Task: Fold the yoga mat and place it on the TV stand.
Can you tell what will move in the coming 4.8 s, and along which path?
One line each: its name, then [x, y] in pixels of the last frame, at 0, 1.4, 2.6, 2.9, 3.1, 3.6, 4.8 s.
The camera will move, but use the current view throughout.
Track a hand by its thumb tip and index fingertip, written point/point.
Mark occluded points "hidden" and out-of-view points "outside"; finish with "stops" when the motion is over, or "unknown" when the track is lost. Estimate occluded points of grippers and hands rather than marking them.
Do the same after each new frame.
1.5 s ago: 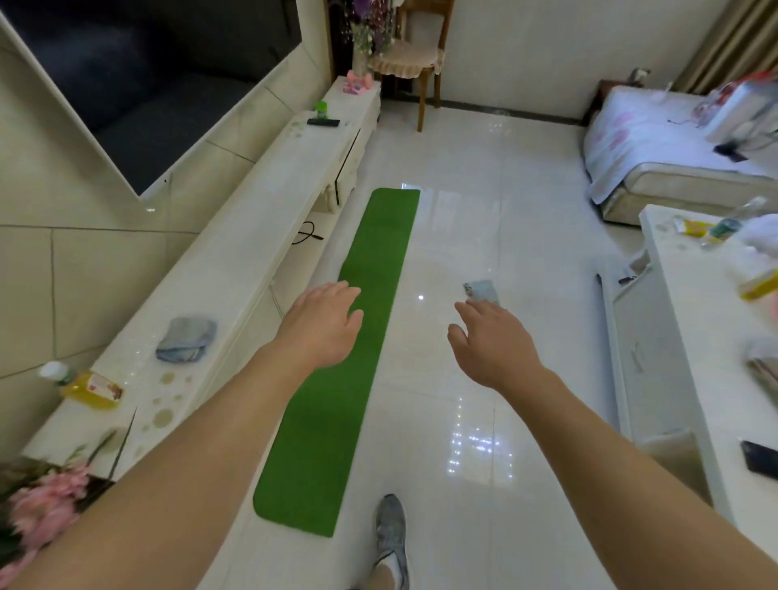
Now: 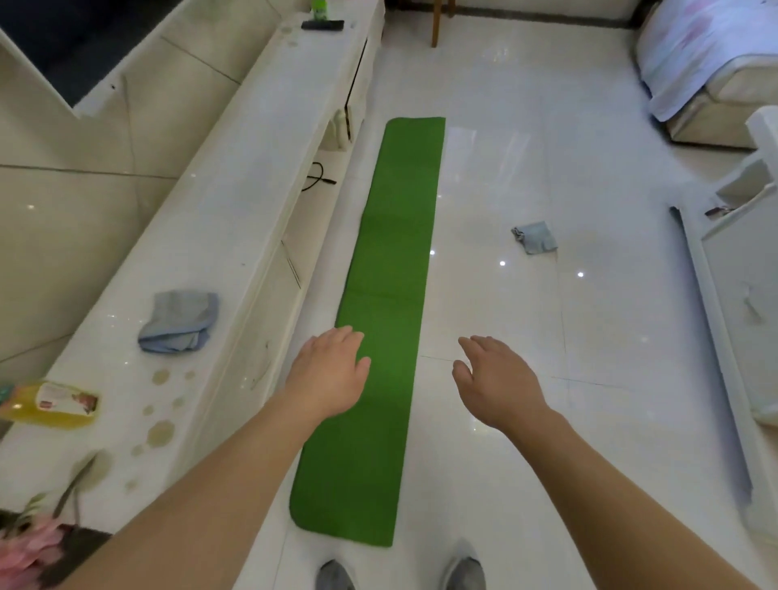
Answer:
green yoga mat: [383, 310] [383, 310] [382, 340] [397, 339] [405, 343] [417, 354] [413, 364]
left hand: [367, 354]/[361, 326] [353, 396]/[350, 376] [351, 403]/[337, 378] [361, 405]/[354, 378] [368, 409]/[365, 381] [374, 410]/[377, 386] [366, 397]/[369, 390]
right hand: [460, 356]/[462, 339] [407, 400]/[409, 384] [403, 405]/[408, 382] [424, 405]/[428, 383] [438, 405]/[442, 384] [459, 406]/[458, 387] [459, 401]/[459, 396]

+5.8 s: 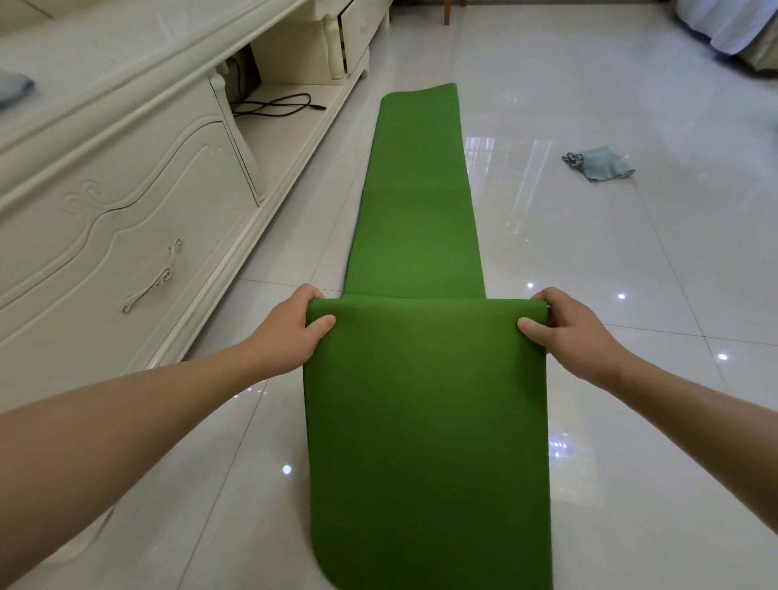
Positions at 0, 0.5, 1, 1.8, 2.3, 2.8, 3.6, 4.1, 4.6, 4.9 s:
green yoga mat: [425, 347] [419, 342] [416, 324] [416, 315] [412, 350] [422, 361] [424, 312] [422, 290] [421, 293] [414, 320]
left hand: [331, 313]/[327, 309] [330, 306]/[325, 297] [349, 322]/[325, 285] [351, 317]/[325, 276] [339, 334]/[314, 291] [343, 342]/[320, 299] [350, 349]/[328, 297] [354, 329]/[325, 277] [350, 353]/[323, 282] [339, 368]/[316, 294]
right hand: [518, 319]/[525, 317] [497, 356]/[498, 319] [491, 312]/[502, 293] [487, 338]/[500, 290] [489, 348]/[497, 300] [502, 354]/[510, 308] [499, 310]/[521, 270] [499, 350]/[509, 307] [502, 350]/[513, 306] [499, 371]/[508, 326]

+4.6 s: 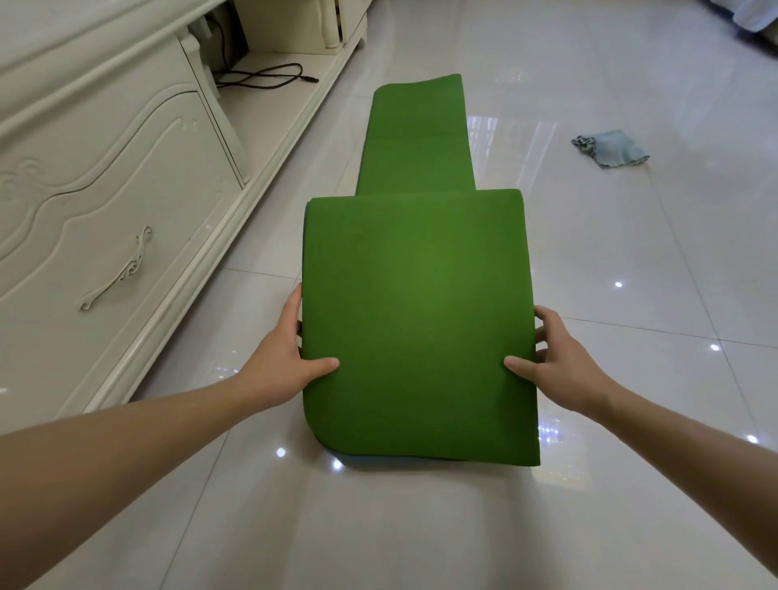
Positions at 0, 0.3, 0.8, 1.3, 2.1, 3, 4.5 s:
green yoga mat: [418, 292] [411, 323] [416, 345] [413, 323] [413, 309] [410, 359] [406, 391]
left hand: [339, 358]/[309, 278] [326, 376]/[300, 292] [324, 404]/[312, 325] [335, 395]/[318, 315] [338, 392]/[335, 342] [327, 457]/[315, 394] [341, 405]/[327, 351]
right hand: [507, 356]/[520, 307] [503, 381]/[514, 331] [508, 411]/[512, 369] [494, 394]/[505, 356] [485, 392]/[491, 349] [492, 463]/[502, 391] [467, 411]/[483, 356]

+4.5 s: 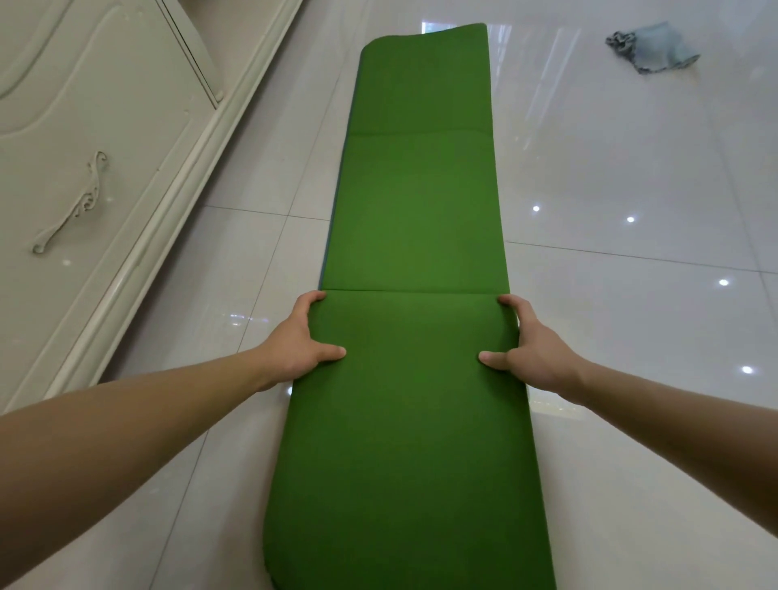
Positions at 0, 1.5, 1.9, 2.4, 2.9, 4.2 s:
green yoga mat: [413, 335] [403, 360] [401, 369] [399, 387] stops
left hand: [343, 351]/[326, 294] [304, 359]/[300, 276] [296, 370]/[298, 289] [289, 375]/[288, 310] [287, 360]/[286, 302] [302, 315]/[300, 278]
right hand: [480, 354]/[498, 296] [505, 354]/[513, 268] [509, 367]/[511, 280] [512, 373]/[519, 308] [523, 367]/[532, 317] [503, 359]/[511, 298]

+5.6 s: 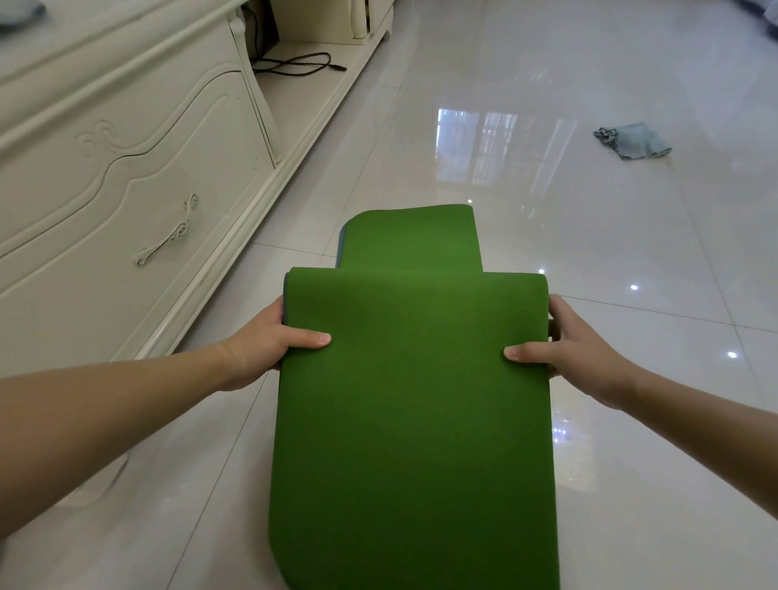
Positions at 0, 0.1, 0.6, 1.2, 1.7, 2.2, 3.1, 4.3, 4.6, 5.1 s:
green yoga mat: [415, 408] [413, 401] [413, 395] [413, 392] [414, 394] [407, 407] [416, 354] [416, 369] stops
left hand: [333, 342]/[330, 301] [336, 336]/[328, 296] [340, 317]/[328, 284] [335, 357]/[323, 313] [338, 355]/[325, 313] [328, 355]/[320, 315] [328, 355]/[316, 305] [328, 360]/[315, 314] [338, 354]/[324, 309] [344, 356]/[333, 318]
right hand: [509, 354]/[513, 307] [502, 350]/[511, 302] [499, 372]/[518, 300] [494, 359]/[509, 305] [499, 389]/[507, 343] [495, 383]/[500, 346] [496, 324]/[507, 288] [498, 386]/[499, 340] [496, 376]/[498, 335] [486, 369]/[489, 341]

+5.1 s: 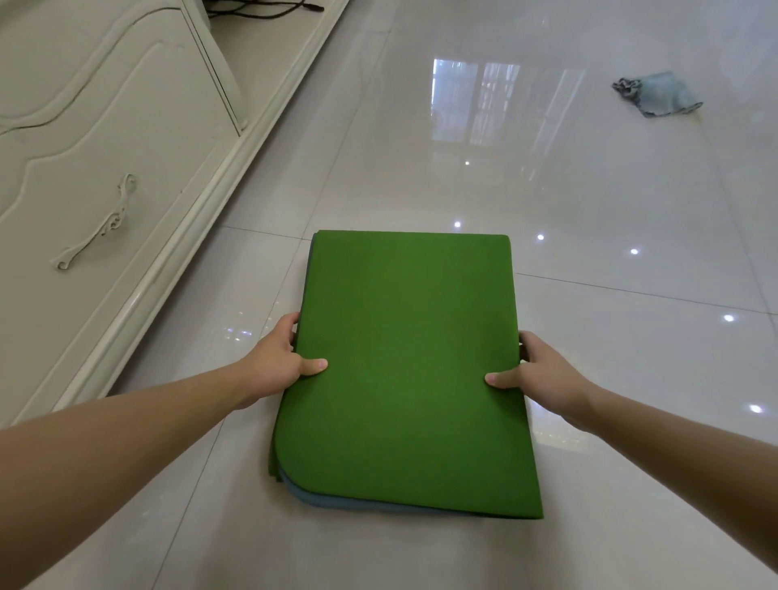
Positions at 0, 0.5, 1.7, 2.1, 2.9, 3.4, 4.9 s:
green yoga mat: [407, 371] [407, 368] [407, 369] [408, 369] [407, 367] [408, 352] hidden
left hand: [325, 362]/[312, 317] [325, 363]/[314, 319] [326, 360]/[331, 306] [326, 359]/[330, 304] [330, 364]/[330, 300] [320, 359]/[310, 284] unknown
right hand: [489, 377]/[492, 342] [483, 377]/[496, 330] [487, 350]/[489, 305] [487, 350]/[486, 303] [479, 350]/[488, 295] [491, 339]/[502, 275] unknown

